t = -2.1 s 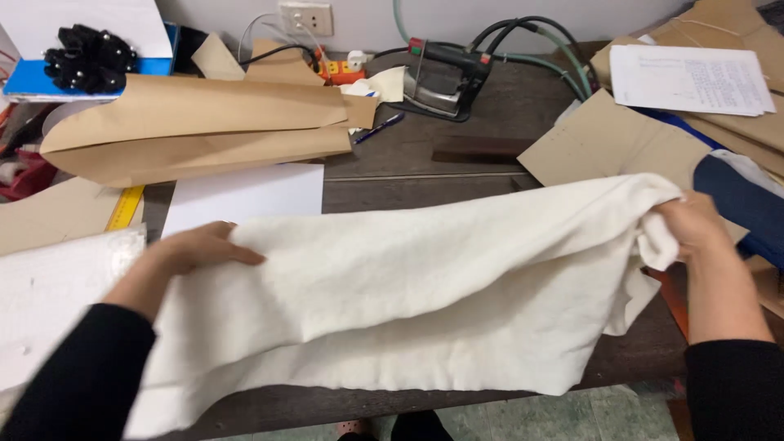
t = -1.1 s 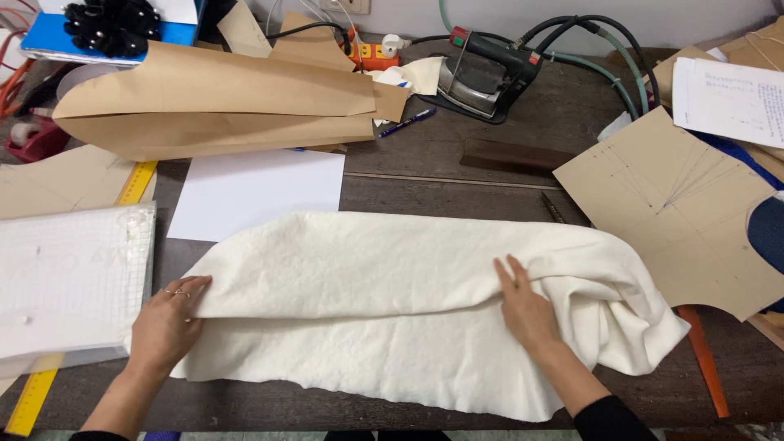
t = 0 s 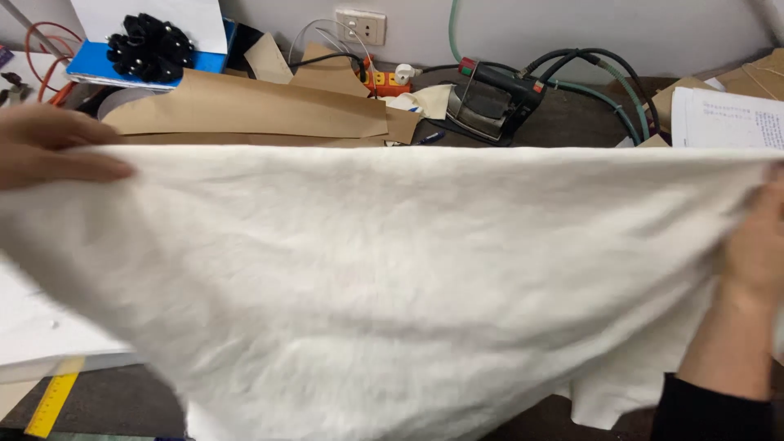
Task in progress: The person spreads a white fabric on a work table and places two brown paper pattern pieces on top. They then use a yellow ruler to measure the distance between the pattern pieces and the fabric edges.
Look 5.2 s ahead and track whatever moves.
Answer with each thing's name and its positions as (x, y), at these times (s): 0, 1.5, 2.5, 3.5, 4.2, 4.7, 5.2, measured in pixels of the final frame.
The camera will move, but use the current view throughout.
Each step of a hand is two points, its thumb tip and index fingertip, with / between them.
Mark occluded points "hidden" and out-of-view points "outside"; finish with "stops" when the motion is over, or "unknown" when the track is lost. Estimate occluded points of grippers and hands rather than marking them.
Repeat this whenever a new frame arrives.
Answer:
white fabric: (386, 288) (403, 273) (405, 274) (409, 275) (409, 295) (397, 278) (400, 245)
left hand: (125, 172)/(132, 153) (180, 334)/(176, 347) (175, 345)/(175, 352) (208, 321)/(172, 306) (184, 374)/(145, 349) (314, 281)/(312, 248) (275, 186)/(267, 157)

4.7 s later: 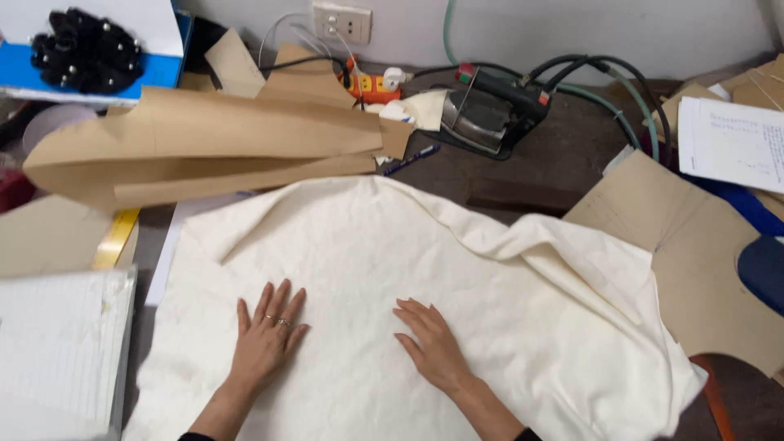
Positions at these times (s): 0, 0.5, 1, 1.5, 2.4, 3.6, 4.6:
white fabric: (398, 325) (398, 289) (396, 302) stops
tan cardboard bodice pattern: (692, 251) (692, 251) (692, 251) (674, 250) (592, 275) (646, 164) (646, 164)
yellow ruler: (115, 241) (115, 241) (115, 241) (115, 241) (115, 241) (115, 241) (103, 340)
left hand: (304, 328)/(299, 291) (253, 219)/(241, 186) (371, 325)/(364, 283) (381, 361)/(373, 323) (399, 367)/(395, 330) (383, 363)/(374, 326) outside
right hand: (403, 334)/(399, 310) (437, 220)/(439, 200) (406, 331)/(410, 296) (734, 356)/(723, 348) (650, 380)/(638, 367) (544, 270)/(543, 260) (122, 378)/(157, 356)

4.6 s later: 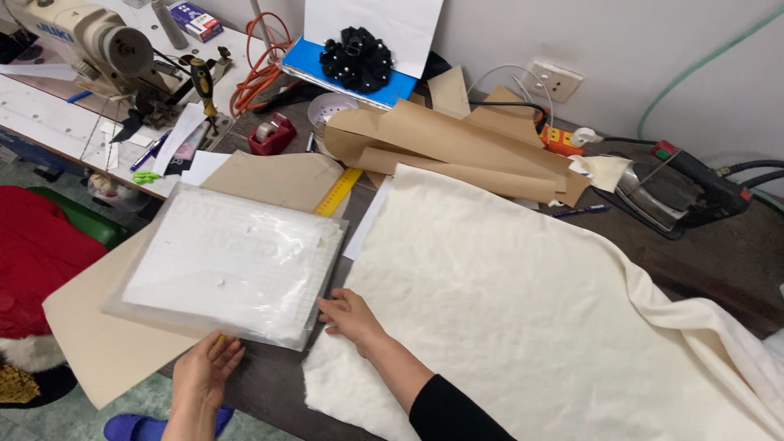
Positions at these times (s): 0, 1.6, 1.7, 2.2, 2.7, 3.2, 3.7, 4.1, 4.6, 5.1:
yellow ruler: (276, 269) outside (414, 440) (463, 313) (267, 313) (247, 276) (252, 235) stops
brown paper sleeve pattern piece: (441, 172) (441, 172) (441, 172) (441, 172) (441, 172) (441, 172) (441, 172) (423, 170) (425, 119) (449, 262)
brown paper sleeve pattern piece: (453, 138) (453, 138) (453, 138) (453, 138) (453, 138) (453, 138) (440, 132) (448, 140) (505, 112) (491, 325)
left hand: (218, 334)/(221, 336) (272, 437)/outside (295, 404)/(276, 431) (501, 408)/(482, 373) (295, 382)/(289, 379) (242, 336)/(227, 331) (354, 175)/(349, 184) (379, 147)/(372, 162) (405, 76)/(403, 80) (569, 155)/(556, 162)
right hand: (320, 300)/(332, 295) outside/(449, 438) outside (507, 386)/(498, 398) (454, 395)/(442, 372) (398, 312)/(389, 296) (498, 155)/(499, 139) (490, 150)/(488, 145) (546, 151)/(549, 153) (507, 333)/(508, 336)

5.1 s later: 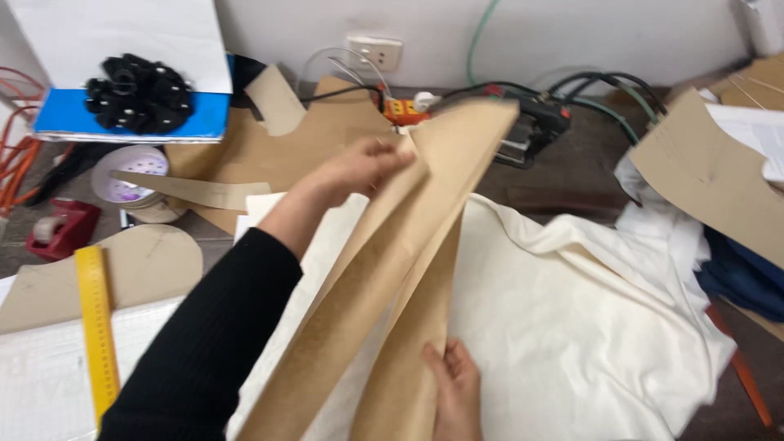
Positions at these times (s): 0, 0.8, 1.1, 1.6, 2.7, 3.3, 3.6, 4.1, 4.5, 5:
brown paper sleeve pattern piece: (349, 294) (412, 297) (416, 291) (402, 282) (427, 255) (440, 262) (427, 271) (438, 275) stops
brown paper sleeve pattern piece: (410, 349) (423, 365) (438, 364) (440, 358) (456, 385) (445, 394) (446, 397) (446, 398) (441, 398) (437, 396)
left hand: (412, 155)/(407, 159) (272, 330)/(267, 314) outside/(268, 433) (378, 397)/(376, 385) outside/(369, 422) outside/(370, 425) outside/(373, 434) outside/(425, 415) outside/(432, 422) outside/(432, 424)
right hand: (428, 347)/(431, 349) (495, 336)/(491, 334) (465, 264)/(459, 256) (424, 262)/(419, 271) (447, 245)/(435, 242) (427, 312)/(410, 284) (474, 283)/(460, 260) (561, 257)/(551, 257) (556, 278)/(563, 296) (556, 302)/(561, 297)

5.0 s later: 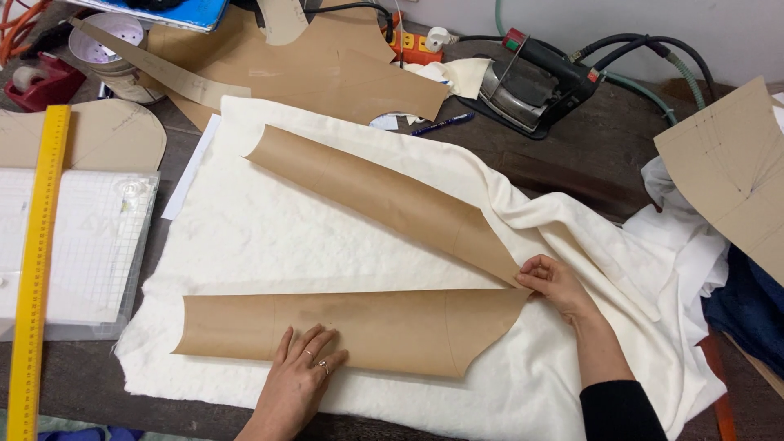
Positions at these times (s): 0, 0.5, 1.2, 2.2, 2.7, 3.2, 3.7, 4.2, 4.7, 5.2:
brown paper sleeve pattern piece: (386, 202) (388, 196) (383, 204) outside (317, 329) (339, 348) (346, 348) stops
brown paper sleeve pattern piece: (358, 331) (362, 323) (374, 323) (240, 86) (337, 210) (390, 234) (385, 224) (368, 224) (374, 234) (367, 236)
left hand: (325, 372)/(344, 355) (349, 311)/(351, 283) (365, 174)/(363, 181) outside (221, 367)/(215, 348) (284, 291)/(286, 270) (311, 182)/(313, 179) (292, 212)/(303, 202) (289, 229)/(297, 217) (286, 244)/(294, 231)
right hand: (517, 276)/(525, 273) (555, 294)/(545, 276) (521, 281)/(509, 291) outside (555, 273)/(535, 264) (543, 314)/(516, 326) (527, 312)/(508, 322) (511, 309)/(502, 303) (490, 226)/(486, 239) (461, 244)/(461, 217)

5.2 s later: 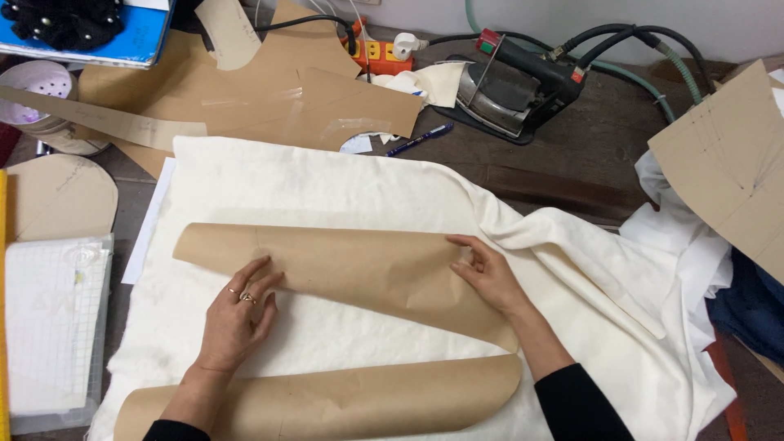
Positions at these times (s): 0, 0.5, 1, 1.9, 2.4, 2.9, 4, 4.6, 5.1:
brown paper sleeve pattern piece: (355, 276) (367, 275) (369, 271) (355, 261) (351, 264) (343, 266) (352, 239) (353, 236) (357, 235)
left hand: (269, 297)/(276, 283) (391, 243)/(389, 222) (401, 236)/(393, 241) (407, 364)/(406, 321) (382, 405)/(378, 364) (209, 229)/(179, 227) (221, 186)/(226, 172) (222, 194)/(234, 174) (234, 195)/(236, 173)
right hand: (456, 269)/(453, 240) (459, 269)/(452, 240) (466, 274)/(460, 245) (421, 293)/(394, 260) (411, 270)/(404, 258) (398, 258)/(415, 224) (413, 223)/(419, 219) (414, 219)/(419, 215) (420, 221)/(427, 216)

